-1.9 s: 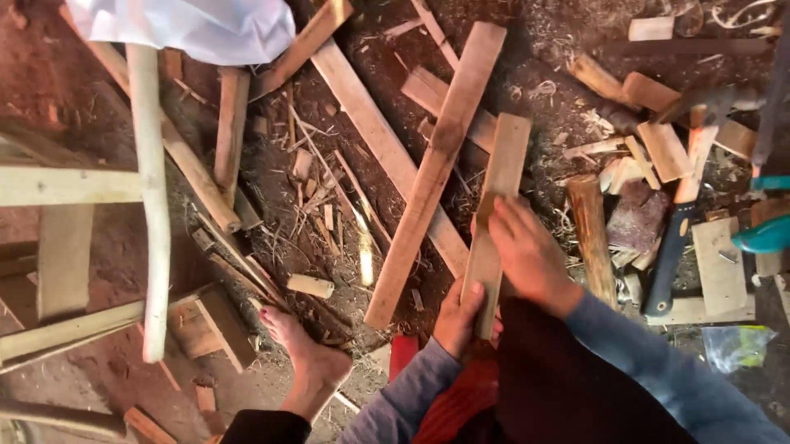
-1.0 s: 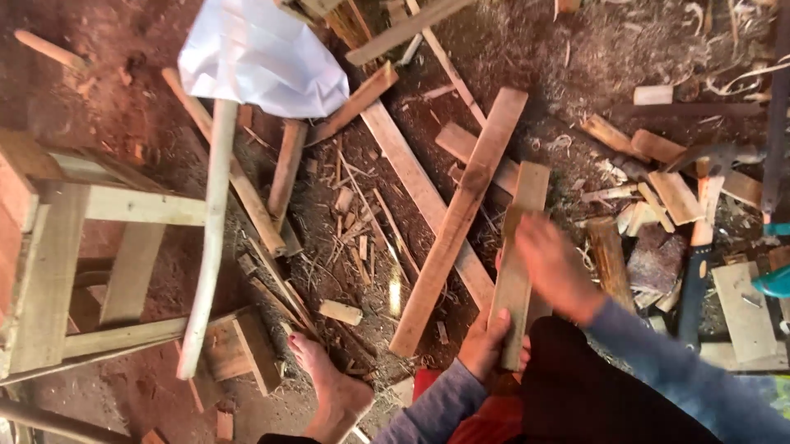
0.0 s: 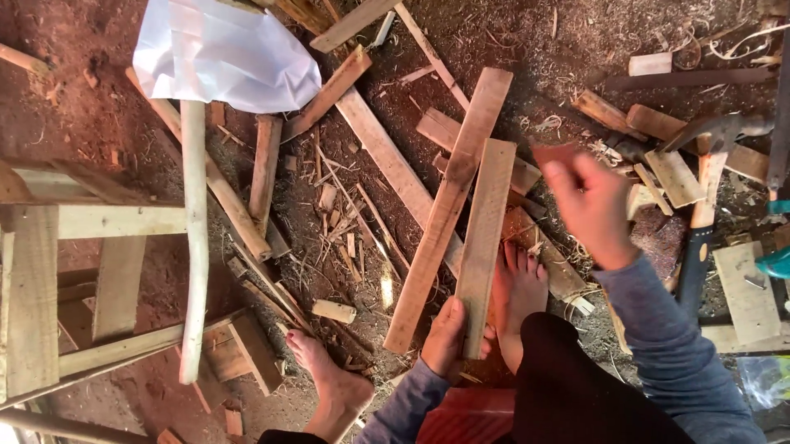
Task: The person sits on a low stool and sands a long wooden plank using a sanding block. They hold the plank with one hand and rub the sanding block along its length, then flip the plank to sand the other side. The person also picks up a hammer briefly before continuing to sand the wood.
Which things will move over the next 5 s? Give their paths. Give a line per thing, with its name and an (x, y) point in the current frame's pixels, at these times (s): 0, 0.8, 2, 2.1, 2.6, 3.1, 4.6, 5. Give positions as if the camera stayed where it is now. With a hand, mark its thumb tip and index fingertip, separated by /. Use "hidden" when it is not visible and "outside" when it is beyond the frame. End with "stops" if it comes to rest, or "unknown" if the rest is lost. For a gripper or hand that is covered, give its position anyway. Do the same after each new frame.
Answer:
short light wooden plank: (485, 247) (496, 260) (478, 259) (470, 254) (473, 254) (473, 255) (483, 242) (484, 242)
reddish-brown sandpaper piece: (555, 160) (487, 275) (547, 170) (560, 166) (524, 201) (496, 234) (505, 202) (508, 194)
left hand: (463, 302)/(476, 308) (463, 308)/(478, 321) (431, 299)/(463, 308) (426, 297)/(451, 304) (431, 298)/(468, 314) (433, 298)/(470, 322) (462, 328)/(437, 291) (466, 326)/(436, 289)
right hand: (544, 170)/(547, 180) (498, 308)/(482, 257) (543, 184)/(549, 181) (554, 181)/(556, 191) (527, 217)/(527, 209) (509, 255)/(483, 232) (512, 229)/(495, 211) (513, 219)/(500, 206)

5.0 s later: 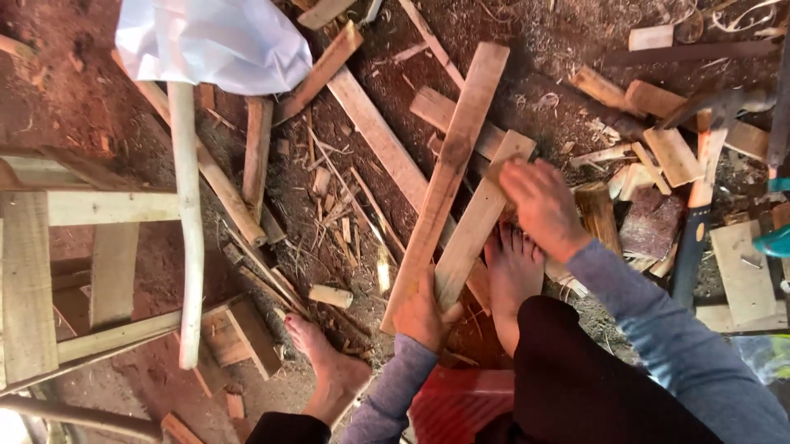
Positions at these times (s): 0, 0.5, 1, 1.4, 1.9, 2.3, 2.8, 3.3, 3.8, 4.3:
short light wooden plank: (479, 222) (476, 227) (479, 231) (482, 251) (486, 245) (581, 183) (619, 147) stops
reddish-brown sandpaper piece: (504, 173) (506, 194) (550, 174) (537, 238) (498, 210) (629, 164) (657, 180) (589, 199) (482, 180) (449, 166)
long reddish plank with dark knot: (446, 181) (446, 181) (446, 181) (444, 192) (429, 176) (362, 207) (355, 218) stops
long pale wooden plank: (402, 171) (402, 171) (402, 171) (402, 171) (402, 171) (402, 171) (406, 203) (409, 253) (448, 254) (372, 251)
left hand: (461, 306)/(432, 271) (460, 310)/(434, 276) (466, 311)/(436, 281) (448, 287)/(422, 255) (424, 278)/(394, 258) (394, 267)/(374, 255) (449, 230)/(406, 217) (417, 308)/(437, 276) (416, 347)/(428, 302) (305, 333)/(328, 309)
right hand: (509, 198)/(495, 185) (499, 213)/(495, 210) (548, 184)/(548, 170) (531, 249)/(534, 240) (489, 213)/(486, 209) (624, 165)/(629, 147) (665, 175)/(670, 168) (589, 199)/(586, 200) (501, 215)/(475, 191) (461, 164)/(440, 168)

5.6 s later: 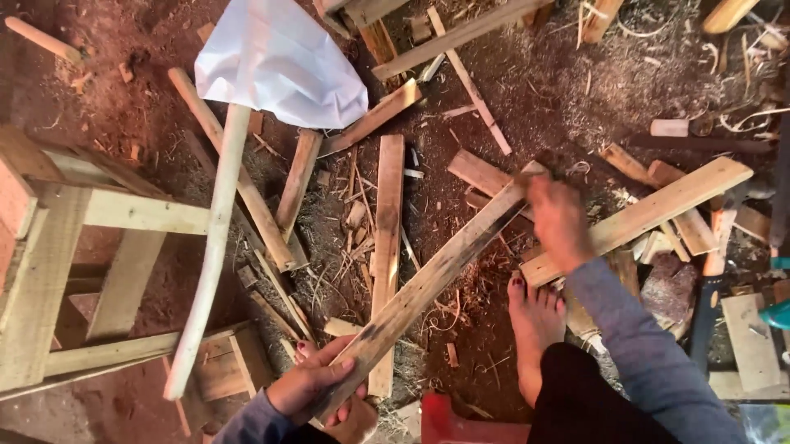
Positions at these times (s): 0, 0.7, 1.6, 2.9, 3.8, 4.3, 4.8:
reddish-brown sandpaper piece: (527, 184) (468, 237) (601, 198) (551, 193) (555, 232) (425, 292) (468, 226)
long pale wooden plank: (427, 284) (425, 272) (444, 243) (430, 270) (326, 376) (267, 361) (298, 355)
left hand: (351, 368)/(367, 339) (338, 356)/(363, 351) (348, 365)/(353, 317) (359, 376)/(338, 341) (343, 416)/(324, 377) (334, 404)/(350, 401) (347, 387)/(361, 402)
right hand: (525, 210)/(520, 197) (488, 244)/(475, 231) (595, 207)/(591, 208) (553, 204)/(553, 199) (556, 239)/(566, 245) (426, 301)/(436, 316) (471, 236)/(465, 222)

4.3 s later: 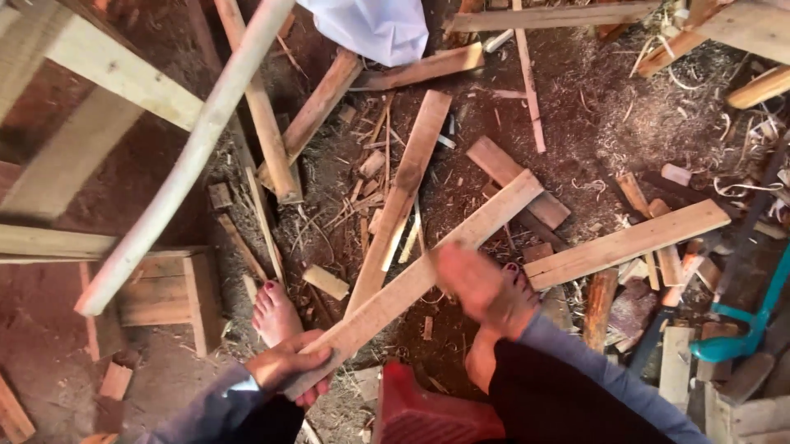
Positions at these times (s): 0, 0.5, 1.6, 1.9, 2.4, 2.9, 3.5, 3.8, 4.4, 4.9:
reddish-brown sandpaper piece: (438, 260) (506, 207) (520, 192) (495, 209) (518, 186) (453, 248) (531, 180) (499, 201) (476, 228) (475, 228)
long pale wooden plank: (413, 284) (416, 282) (419, 293) (417, 287) (413, 285) (417, 282) (417, 279) (426, 269) (420, 281) (435, 269)
left hand: (329, 353)/(340, 354) (332, 339)/(337, 357) (282, 302)/(276, 301) (331, 335)/(336, 355) (313, 319)/(312, 333) (294, 302)/(289, 306) (334, 336)/(332, 362) (314, 312)/(311, 327) (338, 334)/(338, 356) (342, 342)/(331, 348)
right hand: (438, 270)/(443, 287) (506, 217)/(502, 202) (512, 211)/(511, 200) (494, 224)/(488, 212) (512, 203)/(513, 200) (496, 226)/(496, 221) (527, 202)/(522, 190) (497, 218)/(493, 213) (501, 229)/(494, 219) (511, 213)/(500, 210)

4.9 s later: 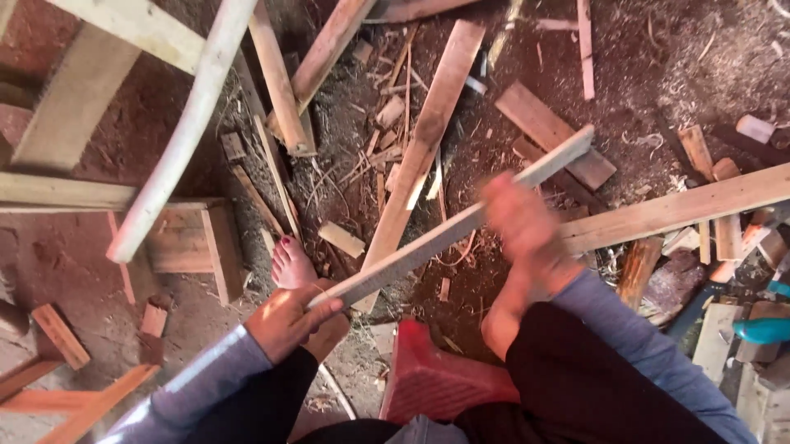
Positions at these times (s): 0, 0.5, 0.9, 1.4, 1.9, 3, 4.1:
reddish-brown sandpaper piece: (494, 189) (622, 139) (540, 154) (554, 133) (526, 168) (644, 236) (646, 323)
long pale wooden plank: (447, 232) (450, 229) (443, 233) (437, 238) (436, 237) (435, 221) (688, 412)
left hand: (345, 302)/(336, 306) (339, 303)/(343, 292) (345, 300)/(344, 319) (343, 301)/(347, 318) (341, 301)/(344, 316) (341, 294)/(345, 302) outside/(595, 397)
right hand: (536, 173)/(524, 170) (617, 153)/(608, 149) (538, 184)/(533, 162) (554, 150)/(550, 149) (529, 180)/(517, 170) (641, 236)/(637, 233) (637, 314)/(628, 311)

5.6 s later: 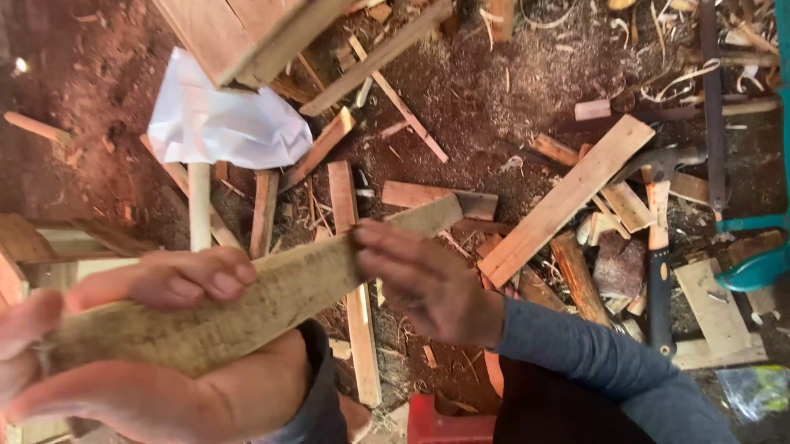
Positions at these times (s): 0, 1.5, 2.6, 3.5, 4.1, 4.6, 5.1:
reddish-brown sandpaper piece: (360, 248) (445, 216) (472, 204) (377, 228) (417, 217) (437, 210) (453, 201)
long pale wooden plank: hidden (303, 319) (307, 321) (357, 296) (289, 295) (296, 328) (280, 282)
right hand: (398, 267)/(374, 243) (446, 228)/(436, 214) (471, 221)/(464, 218) (395, 266)/(385, 237) (424, 241)/(411, 220) (438, 216)/(430, 195) (442, 214)/(433, 200)

